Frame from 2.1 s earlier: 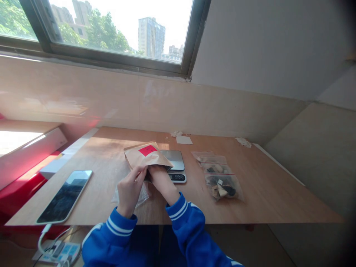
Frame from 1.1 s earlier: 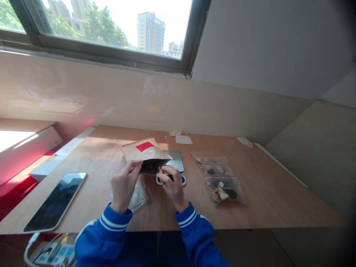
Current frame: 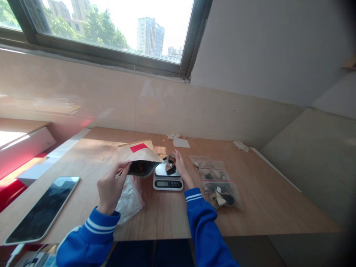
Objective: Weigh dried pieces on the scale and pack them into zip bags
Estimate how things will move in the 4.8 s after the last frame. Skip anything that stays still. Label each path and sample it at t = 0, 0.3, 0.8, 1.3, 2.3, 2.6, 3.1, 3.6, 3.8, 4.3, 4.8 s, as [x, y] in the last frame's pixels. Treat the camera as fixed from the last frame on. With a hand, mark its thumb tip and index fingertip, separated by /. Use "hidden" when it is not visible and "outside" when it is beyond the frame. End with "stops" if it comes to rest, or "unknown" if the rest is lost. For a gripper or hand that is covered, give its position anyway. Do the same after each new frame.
small dried peel piece: hidden hidden hidden hidden [158, 198] [158, 198] [156, 199] [157, 200] [166, 181] hidden hidden
left hand: [130, 166]/[128, 164] [131, 166]/[129, 165] [133, 177]/[133, 173] [132, 177]/[131, 173] [133, 160]/[132, 157] [130, 162]/[129, 158] [128, 165]/[126, 162] stops
right hand: [178, 152]/[174, 149] [175, 162]/[169, 159] [128, 164]/[127, 159] unknown

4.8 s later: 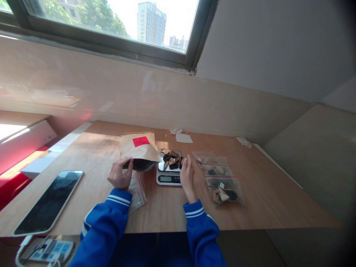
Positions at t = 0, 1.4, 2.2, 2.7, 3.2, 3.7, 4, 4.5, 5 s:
brown paper pouch with red label: [140, 151] [140, 130] [138, 126] stops
clear zip bag with red seal: hidden hidden [132, 184] [155, 178] [144, 160] [145, 161] [146, 161] [145, 162] [147, 165]
bunch of dried peel pieces: [171, 159] [171, 159] [171, 159] [171, 159] [173, 159] [176, 160] [181, 160] [154, 154] [152, 158]
left hand: [132, 160]/[130, 158] [129, 115]/[122, 108] [140, 182]/[140, 186] [148, 173]/[148, 181] [136, 159]/[136, 168] [138, 162]/[138, 171] [138, 163]/[138, 171] [140, 163]/[140, 172] [140, 164]/[141, 172]
right hand: [185, 160]/[187, 155] [165, 199]/[155, 197] [164, 197]/[155, 196] [167, 170]/[166, 179] [169, 161]/[180, 154] [178, 164]/[181, 157] [182, 161]/[184, 155] [151, 152]/[151, 156] [153, 161]/[153, 153]

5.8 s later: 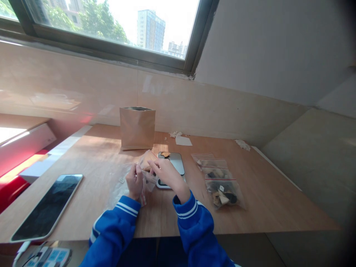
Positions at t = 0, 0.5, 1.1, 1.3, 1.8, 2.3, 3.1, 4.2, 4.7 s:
clear zip bag with red seal: [147, 171] [148, 169] [147, 168] [147, 170] [146, 168] [159, 174] [169, 182] [169, 188] [169, 189]
bunch of dried peel pieces: [148, 173] [150, 175] [150, 175] [149, 171] [146, 171] [161, 176] [169, 187] [166, 193] [166, 193]
left hand: [138, 167]/[140, 175] [137, 166]/[139, 175] [137, 165]/[139, 174] [136, 164]/[139, 173] [135, 163]/[139, 172] [147, 169]/[149, 178] [153, 175]/[152, 176] [154, 178]/[153, 178] [155, 179]/[154, 179]
right hand: [149, 161]/[150, 174] [161, 159]/[163, 154] [158, 143]/[156, 146] [150, 143]/[148, 145] [153, 152]/[151, 150] [165, 167]/[161, 166] [187, 171]/[182, 170] [189, 179]/[185, 179] [186, 180]/[184, 179]

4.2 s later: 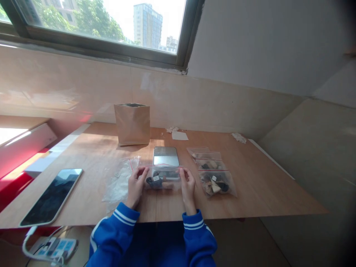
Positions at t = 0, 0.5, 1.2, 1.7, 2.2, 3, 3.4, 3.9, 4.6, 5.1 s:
clear zip bag with red seal: [163, 179] [163, 179] [163, 180] [162, 181] [159, 184] [158, 186] [160, 185] [169, 188] [195, 155] [196, 155]
bunch of dried peel pieces: [160, 182] [160, 182] [160, 183] [160, 183] [159, 186] [158, 188] [158, 186] [167, 191] [193, 157] [193, 157]
left hand: [148, 170]/[148, 170] [149, 170]/[149, 170] [152, 171]/[152, 170] [153, 172]/[153, 170] [157, 177]/[159, 177] [156, 176]/[157, 177] [154, 175]/[155, 176] [155, 171]/[164, 177] [135, 143]/[139, 142] [130, 121]/[131, 118]
right hand: [182, 170]/[179, 170] [179, 171]/[178, 170] [176, 172]/[175, 173] [174, 173]/[173, 174] [165, 175]/[160, 179] [163, 175]/[164, 179] [169, 173]/[168, 179] [189, 174]/[185, 180] [204, 144]/[207, 145] [182, 158]/[180, 149]

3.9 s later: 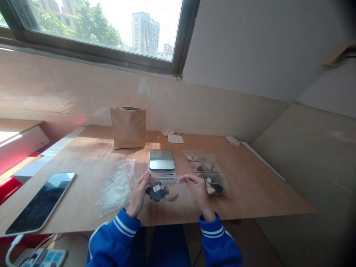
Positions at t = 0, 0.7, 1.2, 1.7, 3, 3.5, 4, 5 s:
brown paper pouch with red label: [129, 128] [129, 128] [131, 128] [130, 129] [131, 150] [133, 150] [134, 149] [139, 146]
clear zip bag with red seal: [163, 190] [190, 158] stops
bunch of dried peel pieces: [161, 193] [188, 160] stops
left hand: [150, 173]/[159, 179] [131, 146]/[134, 144] [125, 123]/[127, 121] [126, 116]/[127, 117] [135, 158]/[137, 155] [137, 157]/[139, 152] [137, 156]/[138, 150] [138, 142]/[139, 140]
right hand: [183, 175]/[180, 181] [199, 146]/[202, 148] [177, 160]/[175, 151] [152, 172]/[146, 163] unknown

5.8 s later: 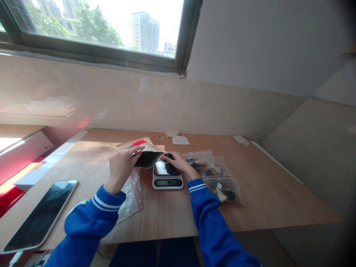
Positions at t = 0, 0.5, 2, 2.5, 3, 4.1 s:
brown paper pouch with red label: [142, 152] [142, 152] [142, 152] [135, 153] [134, 152] [133, 144]
left hand: [141, 151]/[143, 147] [141, 152]/[143, 148] [140, 154]/[141, 149] [136, 163]/[140, 156] [134, 161]/[137, 154] [125, 136]/[126, 133]
right hand: [163, 158]/[162, 156] [173, 168]/[175, 162] [147, 173]/[141, 171] unknown

